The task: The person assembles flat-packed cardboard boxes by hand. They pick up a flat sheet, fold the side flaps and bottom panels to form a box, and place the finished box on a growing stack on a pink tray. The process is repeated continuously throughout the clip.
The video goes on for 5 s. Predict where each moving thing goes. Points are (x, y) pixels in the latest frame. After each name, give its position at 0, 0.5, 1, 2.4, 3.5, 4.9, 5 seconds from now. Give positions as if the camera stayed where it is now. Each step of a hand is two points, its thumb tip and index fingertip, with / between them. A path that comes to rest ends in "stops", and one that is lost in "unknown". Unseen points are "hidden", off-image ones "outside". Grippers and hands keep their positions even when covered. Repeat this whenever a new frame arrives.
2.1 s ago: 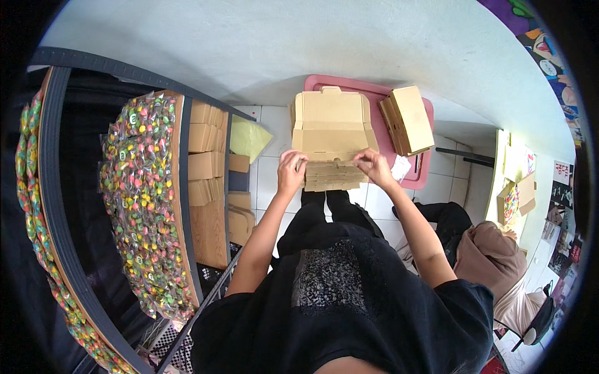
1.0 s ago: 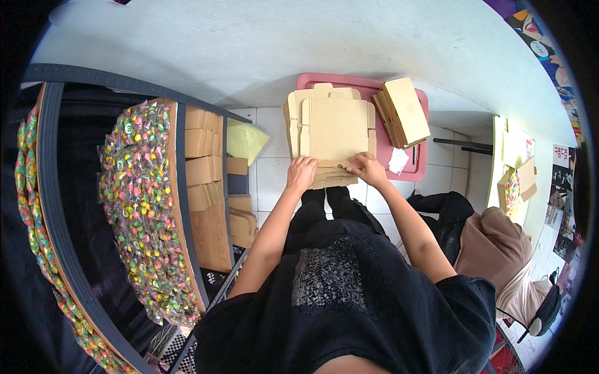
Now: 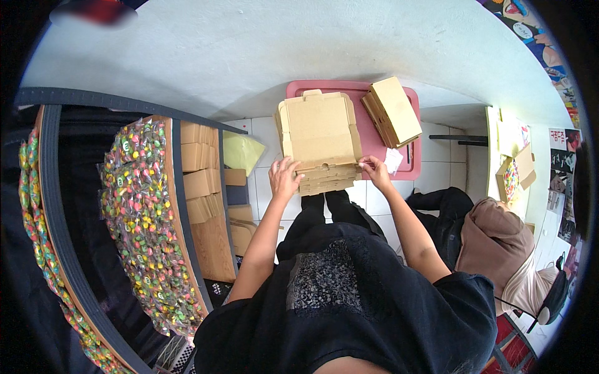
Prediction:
brown cardboard folding box: (320, 131) (322, 135) (318, 132) (317, 132) (320, 133) (295, 141) (296, 140)
left hand: (302, 175)/(298, 164) (313, 183)/(309, 175) (310, 168)/(302, 167) (308, 163)/(300, 160) (293, 164)/(288, 159) (258, 159)/(256, 156) (259, 159)/(257, 156)
right hand: (360, 165)/(360, 162) (363, 160)/(362, 159) (356, 165)/(355, 150) (351, 166)/(350, 157) (351, 165)/(349, 163) (334, 140)/(333, 135) (332, 139)/(332, 134)

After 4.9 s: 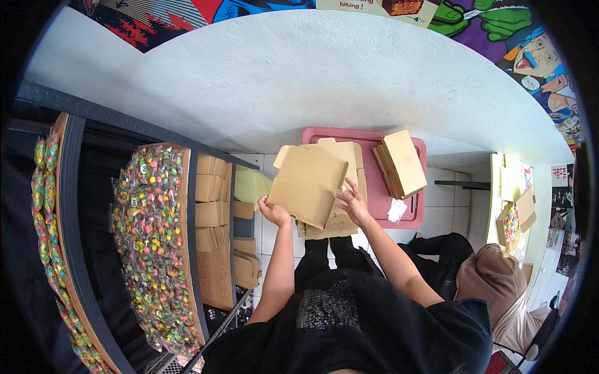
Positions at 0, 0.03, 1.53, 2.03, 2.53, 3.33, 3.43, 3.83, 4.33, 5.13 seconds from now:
brown cardboard folding box: (308, 185) (309, 185) (328, 192) (327, 199) (328, 199) (328, 198) (330, 197) (331, 203) stops
left hand: (270, 198)/(269, 195) (272, 198)/(269, 195) (303, 199)/(298, 199) (300, 200)/(289, 196) (296, 206)/(295, 194) (297, 204)/(296, 195) (297, 206)/(296, 194) (297, 206)/(298, 193) (301, 207)/(300, 193) (296, 208)/(295, 198)
right hand: (344, 188)/(344, 182) (343, 188)/(343, 182) (361, 184)/(363, 176) (321, 165)/(311, 160) (322, 162)/(315, 158) (325, 170)/(324, 158) (336, 170)/(339, 158) (330, 181)/(326, 171) (319, 187)/(320, 184) (345, 224)/(347, 216)

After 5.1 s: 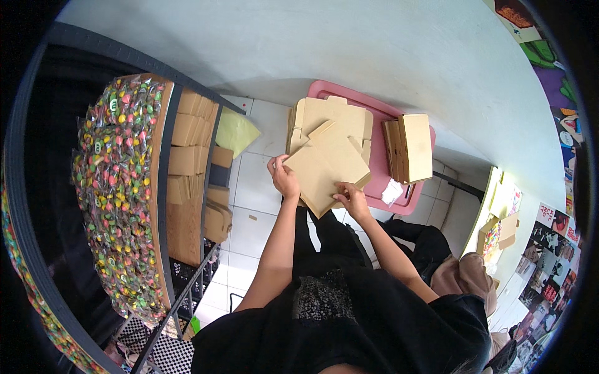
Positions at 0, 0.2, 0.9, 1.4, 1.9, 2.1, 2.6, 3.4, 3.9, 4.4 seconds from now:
brown cardboard folding box: (327, 168) (325, 167) (324, 179) (320, 179) (328, 178) (328, 177) (325, 181) (322, 177) (315, 135) (330, 133)
left hand: (284, 168)/(286, 157) (281, 167)/(283, 161) (288, 161)/(284, 152) (290, 156)/(289, 152) (295, 153)/(291, 152) (295, 153)/(291, 153) (297, 154)/(292, 153) (289, 145)/(288, 142) (265, 109)/(267, 102) (279, 120)/(284, 100)
right hand: (336, 195)/(339, 186) (357, 176)/(365, 165) (339, 178)/(337, 172) (327, 175)/(329, 153) (346, 174)/(345, 155) (343, 169)/(345, 149) (325, 147)/(321, 142) (307, 155)/(300, 135) (365, 177)/(350, 147) (368, 165)/(369, 136)

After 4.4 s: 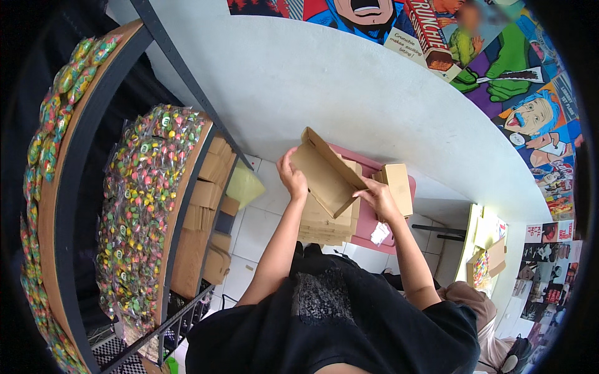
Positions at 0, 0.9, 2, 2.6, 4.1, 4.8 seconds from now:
brown cardboard folding box: (327, 173) (328, 228) (341, 232) (331, 230) stops
left hand: (290, 163)/(294, 149) (318, 193)/(333, 185) (328, 196)/(339, 191) (335, 188)/(332, 184) (338, 183)/(335, 186) (341, 184)/(335, 188)
right hand: (355, 196)/(355, 174) (350, 217)/(346, 175) (361, 210)/(355, 193) (346, 204)/(343, 183) (335, 223)/(328, 217) (335, 219)/(330, 213)

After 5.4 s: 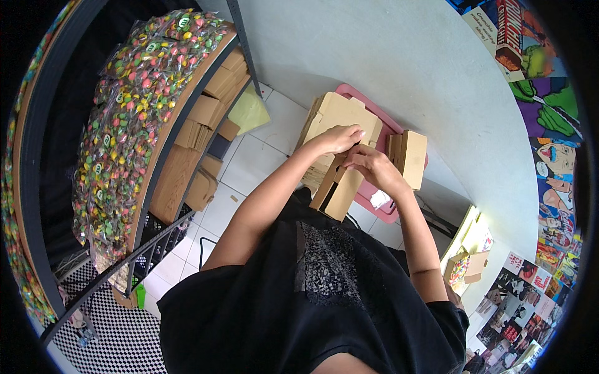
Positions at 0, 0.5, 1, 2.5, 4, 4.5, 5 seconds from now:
brown cardboard folding box: (339, 185) (339, 173) (367, 126) (417, 162) stops
brown cardboard folding box: (340, 119) (340, 119) (340, 119) (340, 140) (350, 132) (349, 133) (346, 136)
left hand: (364, 133)/(356, 138) (354, 145)/(354, 130) (362, 131)/(349, 119) (299, 148)/(299, 148) (319, 140)/(318, 129) (310, 146)/(312, 139) (309, 161)/(307, 159)
right hand: (352, 168)/(348, 164) (352, 162)/(366, 149) (376, 155)/(383, 147) (328, 181)/(331, 173) (345, 168)/(341, 162) (345, 167)/(343, 163) (356, 170)/(361, 162)

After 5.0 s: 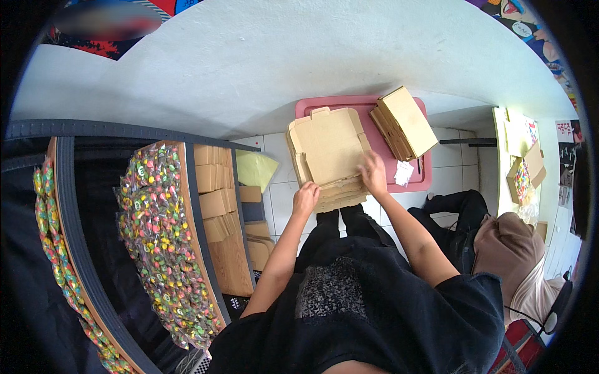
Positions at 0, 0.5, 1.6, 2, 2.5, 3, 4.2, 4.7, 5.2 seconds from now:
brown cardboard folding box: (331, 149) (332, 147) (336, 183) (334, 181) (339, 182) (336, 183) (342, 201) (341, 193) (342, 201)
left hand: (319, 188)/(317, 188) (308, 167)/(303, 161) (310, 198)/(307, 181) (301, 193)/(299, 185) (299, 198)/(299, 192) (306, 192)/(304, 184) (316, 214)/(308, 198) (321, 212)/(305, 193) (307, 206)/(305, 190)
right hand: (364, 166)/(364, 156) (368, 158)/(368, 149) (371, 160)/(368, 151) (368, 178)/(364, 161) (372, 182)/(369, 165) (365, 180)/(363, 160) (362, 199)/(365, 175) (376, 174)/(369, 168) (373, 182)/(366, 179)

